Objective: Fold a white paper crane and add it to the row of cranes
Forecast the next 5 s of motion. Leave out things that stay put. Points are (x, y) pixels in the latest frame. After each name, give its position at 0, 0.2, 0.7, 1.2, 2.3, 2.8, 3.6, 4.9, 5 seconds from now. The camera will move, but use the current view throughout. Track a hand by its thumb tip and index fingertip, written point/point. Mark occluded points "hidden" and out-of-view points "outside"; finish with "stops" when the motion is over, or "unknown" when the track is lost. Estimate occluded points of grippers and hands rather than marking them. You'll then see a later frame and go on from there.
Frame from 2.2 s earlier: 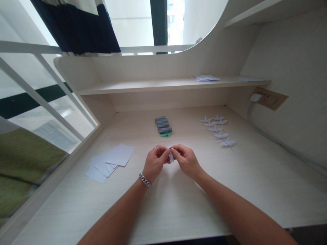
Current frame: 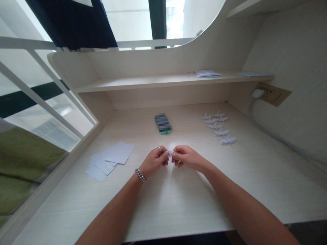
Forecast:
white paper crane: (171, 154) (171, 154) (173, 154) (174, 153) (173, 154) (171, 147) stops
right hand: (170, 154)/(173, 159) (171, 154)/(174, 160) (173, 152)/(177, 158) (175, 151)/(179, 157) (174, 152)/(176, 158) (172, 145)/(174, 151) (175, 147)/(177, 153) (175, 144)/(175, 151) (176, 144)/(176, 150)

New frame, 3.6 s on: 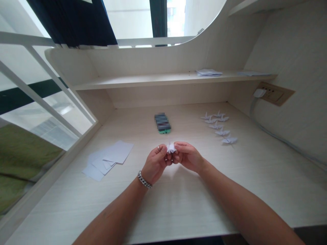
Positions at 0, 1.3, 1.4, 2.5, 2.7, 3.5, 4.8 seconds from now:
white paper crane: (171, 148) (172, 148) (172, 147) (171, 146) (172, 145) (171, 142) (232, 122)
left hand: (168, 147)/(167, 155) (170, 148)/(167, 154) (170, 148)/(166, 154) (167, 145)/(164, 152) (162, 144)/(160, 151) (167, 146)/(166, 153) (177, 155)/(175, 159)
right hand: (175, 146)/(176, 153) (175, 144)/(174, 151) (176, 143)/(176, 150) (174, 143)/(177, 148) (176, 142)/(179, 146) (172, 146)/(175, 144) (236, 124)/(235, 125)

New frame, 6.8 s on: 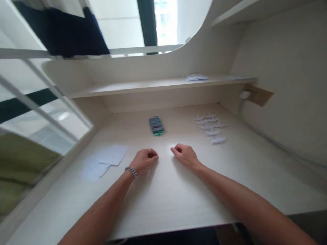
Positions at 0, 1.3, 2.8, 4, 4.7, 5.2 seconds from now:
white square paper sheet: (113, 154) (147, 151) (166, 163) stops
left hand: (157, 158)/(157, 159) (142, 154)/(141, 154) (160, 169)/(162, 168) (158, 163)/(156, 162) stops
right hand: (173, 147)/(175, 153) (159, 150)/(159, 152) (176, 166)/(173, 166) (175, 163)/(179, 164) stops

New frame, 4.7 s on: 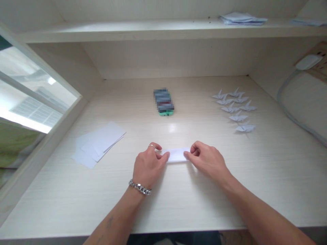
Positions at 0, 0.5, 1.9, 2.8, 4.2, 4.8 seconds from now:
left hand: (167, 153)/(162, 151) (167, 153)/(162, 152) (167, 152)/(165, 156) (168, 155)/(163, 154) (175, 160)/(171, 154) (172, 160)/(173, 156)
right hand: (188, 153)/(192, 155) (188, 153)/(192, 155) (188, 153)/(192, 155) (175, 172)/(172, 159) (179, 177)/(177, 160) (180, 177)/(177, 163)

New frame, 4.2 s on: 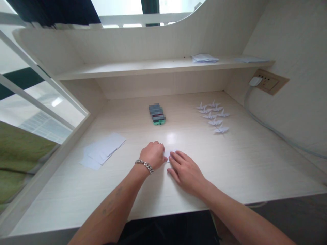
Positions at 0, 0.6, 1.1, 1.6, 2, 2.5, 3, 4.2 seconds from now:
white square paper sheet: (168, 157) (168, 157) (169, 150) (162, 141) (162, 148) (163, 150) (164, 153) (164, 156)
left hand: (166, 158)/(163, 154) (164, 158)/(165, 155) (166, 150)/(165, 152) (163, 141)/(160, 134) (164, 141)/(164, 143) (166, 141)/(166, 142) (168, 145)/(168, 144) (167, 144)/(168, 145)
right hand: (169, 170)/(167, 157) (170, 169)/(168, 159) (176, 151)/(177, 144) (168, 137)/(170, 124) (164, 136)/(164, 139) (165, 137)/(164, 138) (167, 140)/(165, 140) (166, 142)/(165, 142)

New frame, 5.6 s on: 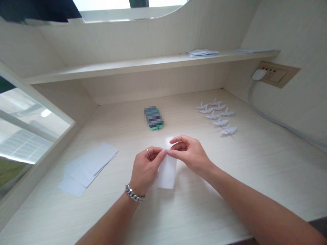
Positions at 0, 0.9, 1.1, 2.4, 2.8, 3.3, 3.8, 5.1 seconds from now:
white square paper sheet: (167, 169) (168, 161) (170, 150) (170, 160) (170, 160) (170, 160) (171, 160) (164, 153)
left hand: (168, 151)/(166, 154) (166, 149)/(163, 148) (173, 156)/(170, 155) (164, 149)/(162, 152) (164, 148)/(162, 151) (163, 148)/(162, 152) (163, 149)/(162, 151) (157, 146)/(155, 147)
right hand: (167, 153)/(170, 144) (168, 145)/(171, 151) (176, 138)/(176, 143) (168, 151)/(168, 157) (168, 151)/(167, 156) (169, 151)/(167, 156) (169, 152)/(167, 156) (170, 148)/(169, 149)

